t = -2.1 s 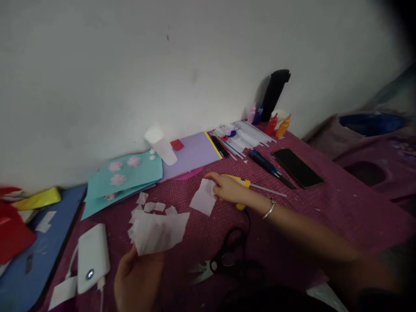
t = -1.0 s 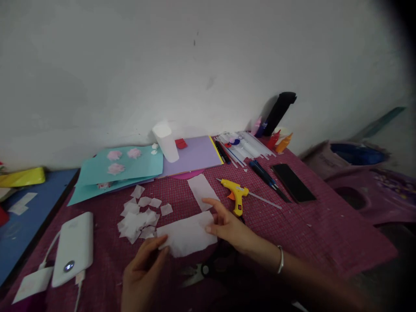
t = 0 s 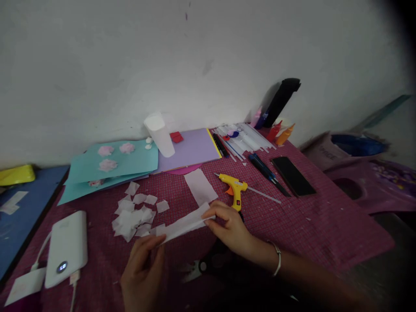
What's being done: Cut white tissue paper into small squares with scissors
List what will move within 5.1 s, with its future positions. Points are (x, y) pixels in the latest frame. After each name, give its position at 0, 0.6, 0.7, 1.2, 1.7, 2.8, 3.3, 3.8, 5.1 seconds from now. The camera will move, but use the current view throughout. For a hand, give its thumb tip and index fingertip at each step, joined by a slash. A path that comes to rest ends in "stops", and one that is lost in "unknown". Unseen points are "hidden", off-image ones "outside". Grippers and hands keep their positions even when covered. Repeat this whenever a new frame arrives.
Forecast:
black-handled scissors: (210, 264) (210, 264) (210, 264) (210, 268) (219, 253) (218, 252) (216, 249) (212, 250) (209, 250)
large white tissue sheet: (186, 225) (179, 228) (177, 233) (136, 240) (141, 228) (152, 232) (164, 234) (167, 234) (178, 239)
left hand: (166, 245)/(164, 240) (162, 229)/(169, 227) (177, 232)/(177, 232) (150, 236)/(144, 229) (151, 230)/(146, 224) (164, 233)/(160, 225) (174, 236)/(172, 228) (163, 235)/(164, 227) (182, 235)/(180, 233)
right hand: (207, 221)/(203, 221) (195, 223)/(199, 223) (196, 227)/(199, 227) (237, 270)/(214, 257) (248, 269)/(216, 265) (245, 263)/(214, 262) (244, 257)/(207, 262) (231, 253)/(212, 261) (231, 252)/(208, 266)

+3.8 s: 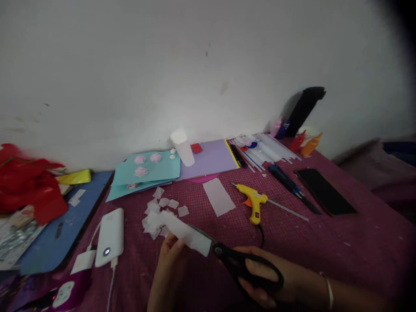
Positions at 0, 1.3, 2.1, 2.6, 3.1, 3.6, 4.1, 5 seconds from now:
black-handled scissors: (228, 257) (225, 256) (228, 253) (237, 256) (240, 254) (235, 255) (232, 260) (229, 257)
large white tissue sheet: (187, 235) (197, 241) (203, 244) (207, 253) (207, 254) (208, 252) (207, 254) (205, 247)
left hand: (184, 235)/(185, 229) (200, 238)/(199, 236) (201, 243)/(201, 234) (181, 245)/(184, 244) (187, 242)/(186, 246) (188, 239)/(186, 248) (190, 237)/(191, 224) (190, 233)/(187, 228)
right hand: (247, 261)/(229, 268) (247, 260)/(224, 272) (246, 258)/(227, 277) (252, 256)/(234, 278) (254, 257)/(238, 282) (251, 256)/(239, 286) (252, 268)/(231, 282) (249, 270)/(229, 274)

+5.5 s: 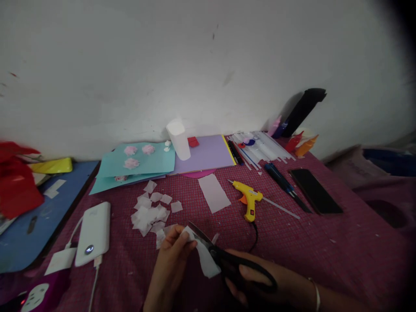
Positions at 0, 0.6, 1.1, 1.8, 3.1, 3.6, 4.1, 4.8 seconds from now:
black-handled scissors: (221, 256) (223, 253) (230, 257) (206, 258) (209, 259) (223, 271) (201, 243) (179, 232)
large white tissue sheet: (203, 254) (204, 253) (172, 211) (153, 223) (162, 261) (154, 251) (148, 249) (153, 237)
left hand: (190, 233)/(186, 233) (194, 236)/(189, 239) (158, 206)/(158, 205) (144, 226)/(138, 229) (167, 244)/(169, 249) (157, 255)/(159, 242) (149, 244)/(154, 234) (153, 228)/(156, 230)
right hand: (243, 269)/(220, 274) (243, 274)/(220, 267) (255, 275)/(224, 276) (220, 263)/(208, 253) (229, 273)/(212, 255) (249, 270)/(227, 262) (217, 268)/(197, 243) (182, 243)/(178, 238)

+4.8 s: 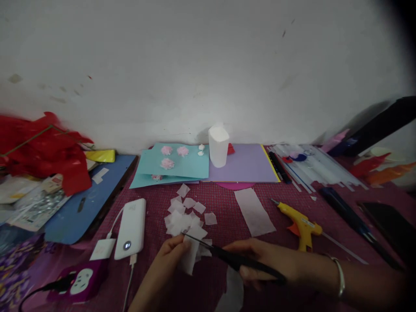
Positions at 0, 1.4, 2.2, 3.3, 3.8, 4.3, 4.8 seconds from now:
black-handled scissors: (226, 257) (222, 253) (222, 258) (259, 272) outside outside outside
large white tissue sheet: (190, 250) (188, 249) (181, 247) hidden hidden hidden hidden
left hand: (192, 240)/(191, 241) (190, 246)/(192, 239) (186, 244)/(188, 243) (191, 257)/(192, 254) (238, 202)/(237, 206) unknown
right hand: (239, 279)/(220, 261) (232, 273)/(218, 260) (238, 288)/(219, 266) outside/(253, 278) outside outside/(325, 311) outside/(325, 311)

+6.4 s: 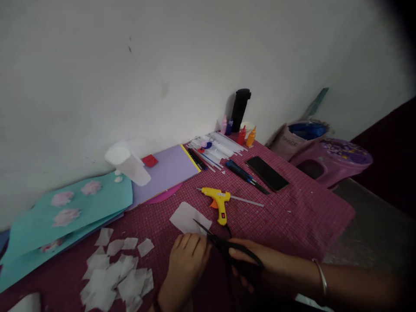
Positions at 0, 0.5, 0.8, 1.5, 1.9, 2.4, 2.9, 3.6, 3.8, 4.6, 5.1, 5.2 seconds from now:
black-handled scissors: (222, 245) (243, 278) (241, 304) outside outside outside outside (139, 303) outside (135, 311) (137, 308) (139, 306)
narrow white tissue strip: hidden (181, 305) (186, 297) outside (85, 291) (93, 287) (88, 294) (72, 300) (61, 304) (91, 291) (102, 284) (104, 284)
left hand: (202, 244)/(204, 240) (174, 302)/outside (183, 301)/outside outside outside/(57, 303) (80, 307)/(69, 293) (74, 303)/(76, 287) outside outside (97, 296)/(94, 292) (101, 293)/(100, 284) (100, 294)/(104, 281)
right hand: (229, 249)/(225, 252) (255, 282)/(254, 294) outside outside outside outside outside outside/(142, 307) outside outside outside/(146, 311) outside/(146, 309)

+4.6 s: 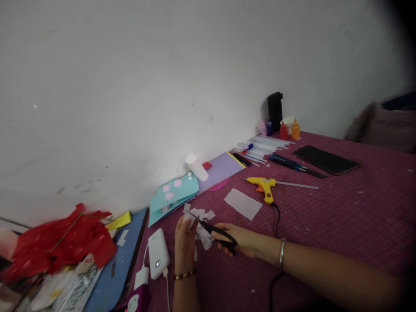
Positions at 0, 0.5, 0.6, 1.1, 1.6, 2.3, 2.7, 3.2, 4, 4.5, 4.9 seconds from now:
black-handled scissors: (209, 228) (210, 228) (210, 228) (209, 232) (207, 236) (206, 233) (204, 233) (231, 188) (254, 187) stops
right hand: (210, 233)/(213, 237) (210, 235)/(215, 237) (211, 235)/(215, 236) (211, 237)/(215, 240) (211, 241)/(214, 244) (214, 232)/(211, 244) (215, 227)/(211, 244) (243, 190)/(234, 197) (264, 190)/(260, 198) stops

